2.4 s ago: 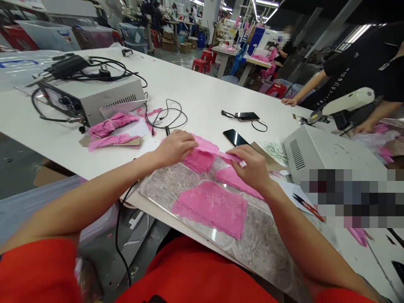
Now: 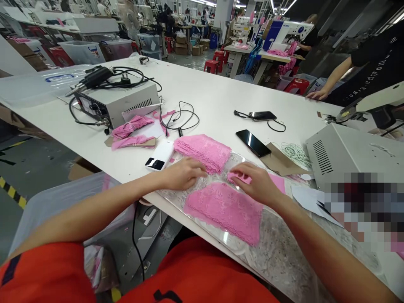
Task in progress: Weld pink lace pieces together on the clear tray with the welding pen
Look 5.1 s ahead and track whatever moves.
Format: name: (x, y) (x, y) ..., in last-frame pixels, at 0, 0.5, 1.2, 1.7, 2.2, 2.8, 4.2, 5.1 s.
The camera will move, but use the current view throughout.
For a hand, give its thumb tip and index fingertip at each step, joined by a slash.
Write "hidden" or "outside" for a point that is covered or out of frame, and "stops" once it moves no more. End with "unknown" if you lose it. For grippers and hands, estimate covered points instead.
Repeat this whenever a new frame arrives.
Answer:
pink lace piece: hidden hidden (214, 149) (214, 148) (212, 145) (223, 205) (225, 211) hidden
pink lace piece: hidden hidden hidden hidden hidden hidden (210, 147) (222, 207)
left hand: (196, 176)/(207, 178) (207, 157)/(209, 156) (211, 151)/(211, 154) (209, 149)/(210, 153) (202, 144)/(205, 146) (198, 196)/(200, 204) (201, 143)/(203, 146) (198, 197)/(203, 200)
right hand: (231, 178)/(229, 176) (220, 157)/(219, 160) (219, 152)/(222, 157) (220, 153)/(218, 153) (225, 145)/(222, 150) (249, 220)/(241, 224) (212, 152)/(213, 146) (234, 198)/(229, 200)

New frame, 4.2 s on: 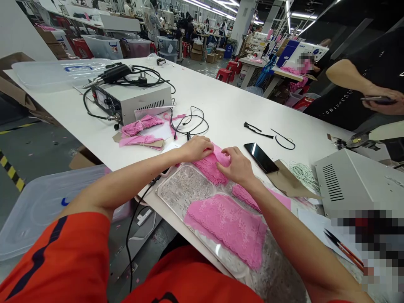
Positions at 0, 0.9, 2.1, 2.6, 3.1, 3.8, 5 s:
pink lace piece: (218, 156) (226, 222) (226, 227) (226, 227) (226, 227) hidden hidden
pink lace piece: hidden hidden (216, 159) (217, 156) (232, 176) (231, 222) (227, 224)
left hand: (210, 151)/(212, 154) (202, 207)/(206, 211) (208, 158)/(210, 157) (209, 152)/(210, 156) (214, 164)/(218, 167) (203, 214)/(208, 218) (216, 160)/(216, 157)
right hand: (220, 161)/(222, 155) (241, 215)/(234, 216) (223, 162)/(226, 166) (219, 161)/(221, 158) (252, 184)/(245, 182) (265, 249)/(247, 248) (227, 160)/(226, 165)

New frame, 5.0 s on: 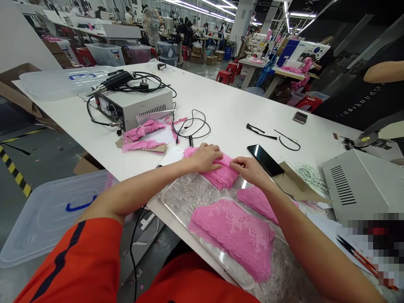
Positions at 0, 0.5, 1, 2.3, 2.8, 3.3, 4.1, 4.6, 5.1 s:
stack of pink lace pieces: (218, 173) (218, 173) (218, 173) (216, 168) (219, 171) (219, 167) (224, 168) (223, 165) (228, 160)
pink lace piece: (223, 162) (242, 183) (232, 226) (229, 229) stops
left hand: (219, 163)/(219, 160) (218, 171)/(228, 173) (201, 214)/(217, 219) (210, 166)/(205, 165) (214, 164)/(206, 164) unknown
right hand: (231, 164)/(230, 168) (269, 192)/(268, 197) (256, 243)/(251, 250) (224, 165)/(231, 174) (224, 171)/(236, 181) (222, 168)/(228, 169) (254, 180)/(249, 170) (238, 180)/(234, 173) (239, 171)/(236, 166)

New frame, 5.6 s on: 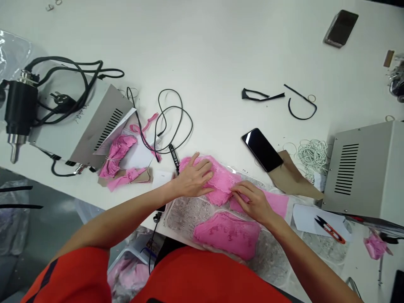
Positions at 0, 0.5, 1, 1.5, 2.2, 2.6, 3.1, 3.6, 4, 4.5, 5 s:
stack of pink lace pieces: (216, 180) (213, 184) (213, 183) (213, 183) (212, 179) (212, 178) (209, 175) (210, 178) (212, 178) stops
left hand: (214, 191)/(210, 177) (204, 173)/(209, 173) (210, 184)/(216, 177) (214, 183)/(221, 176) (196, 169)/(203, 174) (192, 170)/(197, 176) (212, 197)/(222, 189) (222, 185)/(221, 186) (225, 185)/(221, 185) (226, 190)/(222, 188) (225, 183)/(216, 181)
right hand: (234, 193)/(230, 192) (234, 197)/(229, 195) (230, 195)/(224, 194) (232, 191)/(226, 192) (227, 200)/(220, 201) (225, 201)/(217, 200) (227, 195)/(222, 195) (229, 206)/(223, 204) (225, 197)/(223, 197) (229, 192)/(231, 199) (230, 201)/(226, 199)

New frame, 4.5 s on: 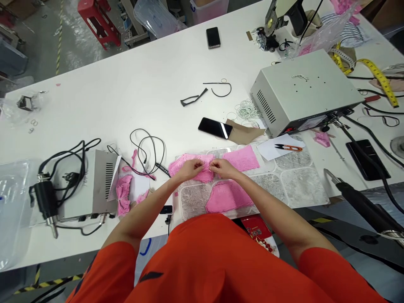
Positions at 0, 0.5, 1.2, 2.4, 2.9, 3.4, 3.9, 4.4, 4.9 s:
left hand: (205, 167)/(204, 168) (202, 163)/(195, 166) (202, 163)/(194, 165) (202, 163)/(194, 163) (205, 160)/(201, 163) (204, 163)/(195, 164) (203, 163)/(195, 163) (205, 161)/(201, 164) (206, 161)/(201, 164)
right hand: (209, 167)/(213, 171) (214, 174)/(211, 173) (213, 169)/(210, 171) (214, 171)/(211, 173) (213, 168)/(212, 171) (213, 160)/(210, 161) (211, 172)/(209, 174) (210, 169)/(212, 173) (209, 165)/(212, 169)

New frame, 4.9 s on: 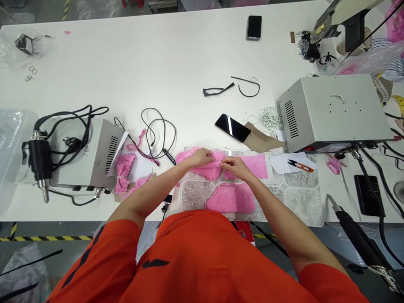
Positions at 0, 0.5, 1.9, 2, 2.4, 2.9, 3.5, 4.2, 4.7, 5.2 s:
right hand: (220, 163)/(222, 168) (221, 171)/(220, 172) (220, 173)/(215, 176) (218, 175)/(214, 177) (216, 175)/(214, 178) (218, 161)/(217, 163) (219, 174)/(216, 173) (222, 167)/(219, 170) (223, 163)/(221, 164) (221, 170)/(218, 171)

